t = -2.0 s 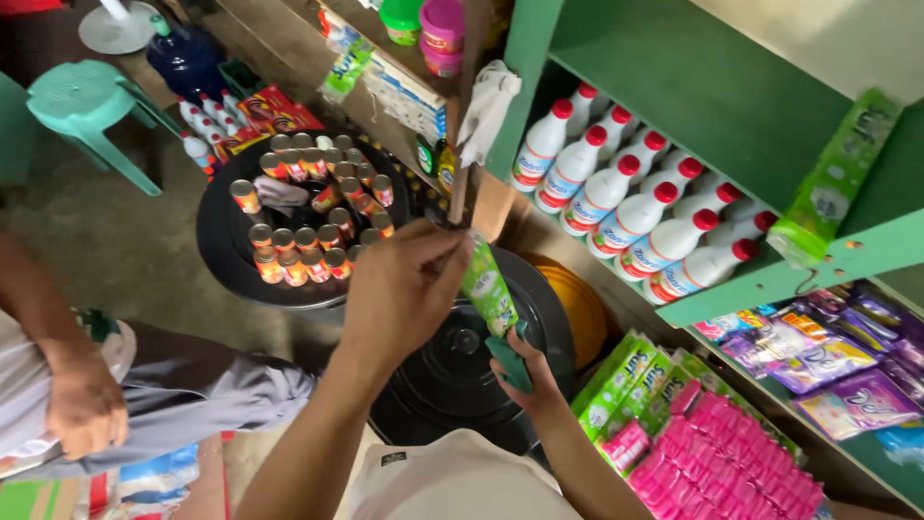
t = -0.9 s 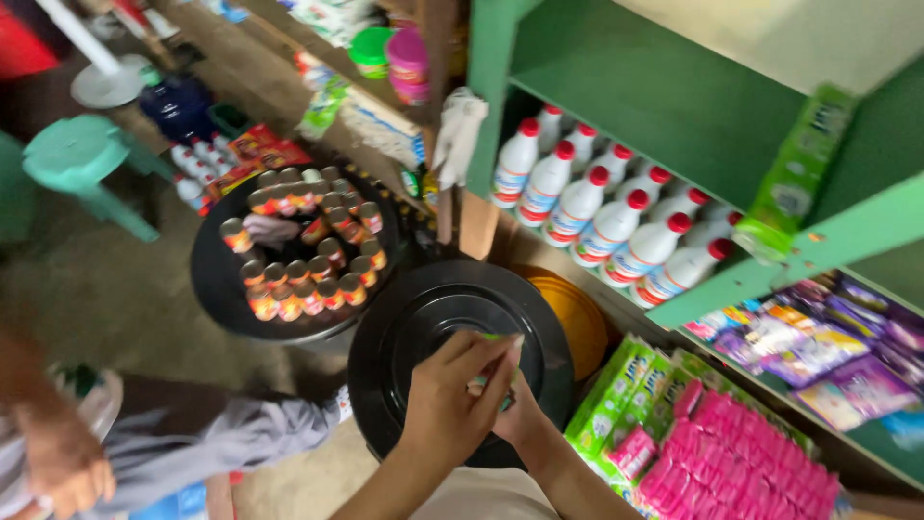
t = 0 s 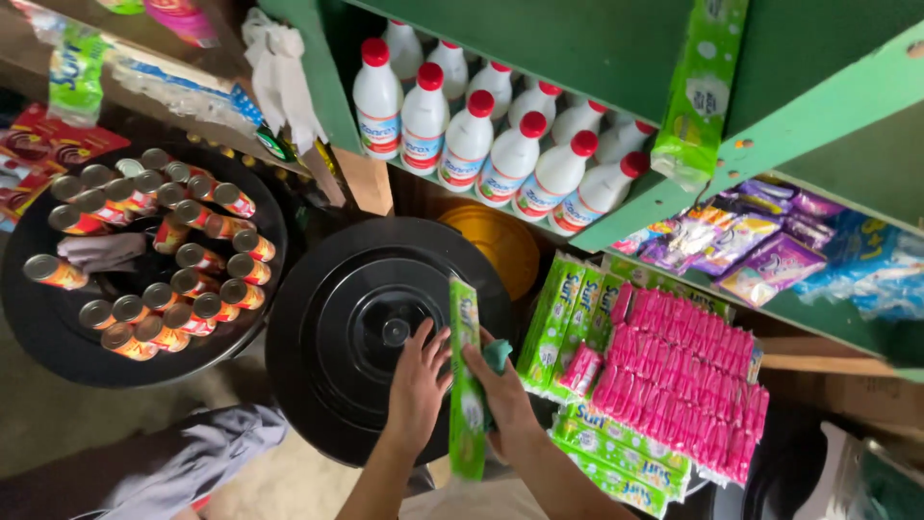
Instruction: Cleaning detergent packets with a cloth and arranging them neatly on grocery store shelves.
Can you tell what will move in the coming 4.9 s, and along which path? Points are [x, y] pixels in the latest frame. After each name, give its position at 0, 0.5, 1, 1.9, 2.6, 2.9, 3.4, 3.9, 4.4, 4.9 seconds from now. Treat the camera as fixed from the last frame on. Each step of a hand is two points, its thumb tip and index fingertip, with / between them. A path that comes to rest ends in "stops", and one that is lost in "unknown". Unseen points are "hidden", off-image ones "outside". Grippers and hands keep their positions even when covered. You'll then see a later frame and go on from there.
green Surf detergent bar packet: [466, 380] [396, 345] [364, 312] [358, 331] [363, 345] [365, 384] [389, 462] outside [454, 485] [386, 417]
teal cleaning cloth: [497, 355] [430, 352] [347, 378] [325, 217] [340, 273] [382, 255] [411, 386] outside outside outside
left hand: [407, 343]/[432, 322] [360, 296]/[393, 257] [316, 269]/[347, 229] [320, 257]/[333, 228] [328, 267]/[385, 251] [348, 321]/[395, 304] [381, 413]/[406, 432] [429, 475]/[488, 505] [436, 439]/[492, 417] [387, 360]/[415, 333]
right hand: [471, 347]/[470, 332] [399, 355]/[408, 313] [354, 406]/[349, 366] [330, 236]/[293, 207] [344, 293]/[322, 270] [376, 260]/[363, 231] [403, 404]/[399, 382] outside/[474, 515] outside outside

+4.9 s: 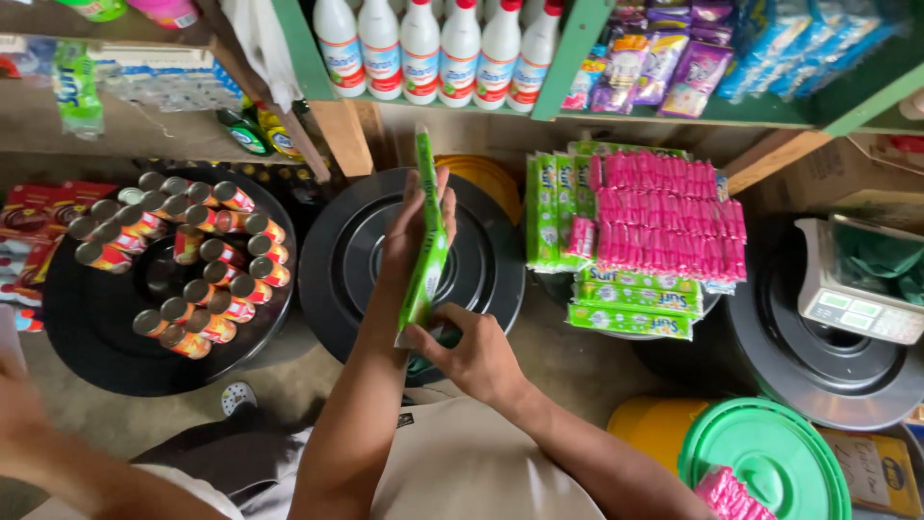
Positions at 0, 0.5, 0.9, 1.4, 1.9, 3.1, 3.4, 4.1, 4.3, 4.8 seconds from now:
green Surf detergent bar packet: [430, 243] [411, 209] [425, 186] [424, 211] [408, 234] [374, 246] [416, 233] [462, 216] [462, 206] outside
teal cleaning cloth: [433, 347] [426, 333] [485, 252] [417, 171] [427, 118] [415, 320] [454, 254] [517, 262] [543, 300] [552, 189]
left hand: [414, 209]/[428, 181] [387, 169]/[408, 140] [381, 142]/[425, 109] [392, 157]/[434, 122] [373, 173]/[420, 140] [357, 218]/[373, 204] [380, 225]/[387, 226] [439, 214]/[430, 199] [453, 196]/[421, 169] outside
right hand: [408, 342]/[434, 334] [405, 285]/[398, 306] [478, 214]/[470, 218] [417, 195]/[415, 175] [415, 139]/[422, 121] [392, 303]/[389, 290] [430, 228]/[437, 225] [508, 220]/[518, 225] [535, 259]/[548, 264] [577, 123]/[589, 122]

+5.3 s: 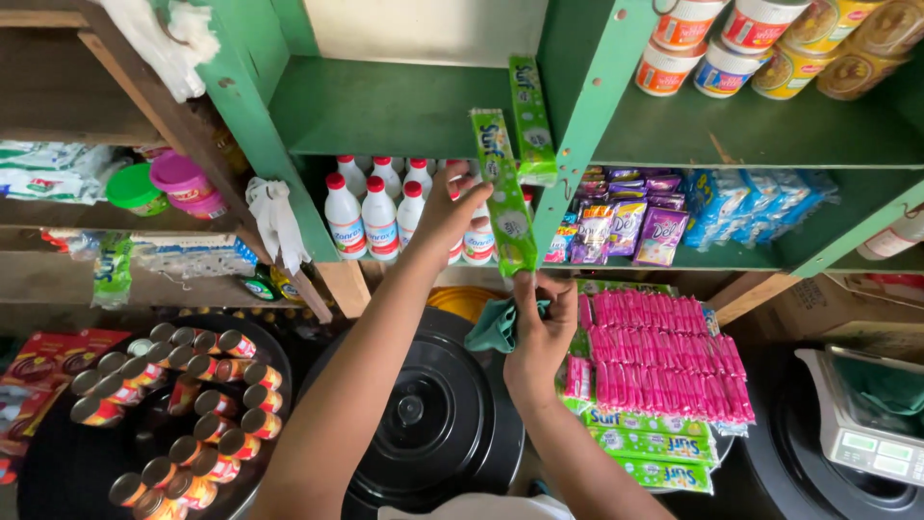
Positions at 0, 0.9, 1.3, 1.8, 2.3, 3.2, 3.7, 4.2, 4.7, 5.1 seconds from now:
green Surf detergent bar packet: [504, 191] [480, 110] [478, 108] [484, 94] [451, 140] stops
teal cleaning cloth: [495, 326] [467, 225] [470, 218] [511, 258] [525, 248] outside outside [615, 505] [466, 445] [456, 461]
green Surf detergent bar packet: [653, 474] [653, 474] [653, 474] [653, 474] [653, 474] [653, 474] [627, 489] [578, 441] [447, 394] [411, 398]
left hand: [487, 187]/[467, 164] [468, 151]/[466, 119] [478, 157]/[477, 124] [485, 157]/[456, 126] [485, 181]/[462, 162] [553, 486]/[545, 473] [575, 492]/[567, 490] [573, 416]/[572, 400] [410, 403]/[408, 392] [396, 392]/[387, 386]
right hand: [525, 277]/[533, 281] [493, 186]/[498, 191] [493, 181]/[497, 181] [534, 211]/[531, 211] [535, 200]/[530, 205] [686, 498]/[706, 493] [691, 488]/[692, 484] [591, 474]/[579, 466] [433, 435]/[418, 439] [420, 444]/[405, 434]

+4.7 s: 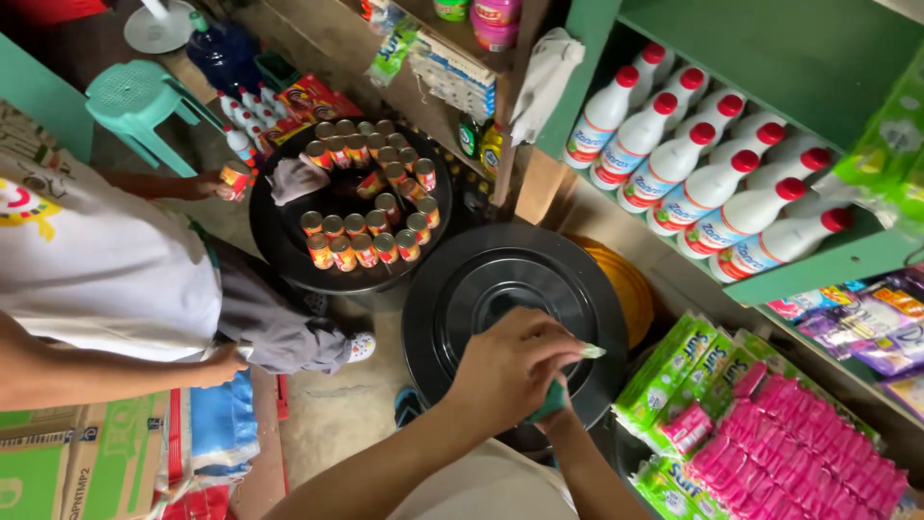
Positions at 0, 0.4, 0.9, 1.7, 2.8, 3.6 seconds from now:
teal cleaning cloth: [550, 400] [539, 410] [557, 402] [583, 344] [518, 271] [471, 355]
green Surf detergent bar packet: [577, 357] [550, 338] [541, 328] [485, 344] [481, 297] [517, 354]
left hand: [574, 363]/[581, 354] [568, 343]/[563, 331] [535, 305]/[534, 297] [511, 276]/[560, 284] [502, 238]/[539, 259] [533, 291]/[598, 314]
right hand: [530, 368]/[515, 360] [521, 372]/[513, 352] [548, 363]/[546, 351] [570, 293]/[556, 290] [504, 310]/[504, 257] [448, 382]/[453, 348]

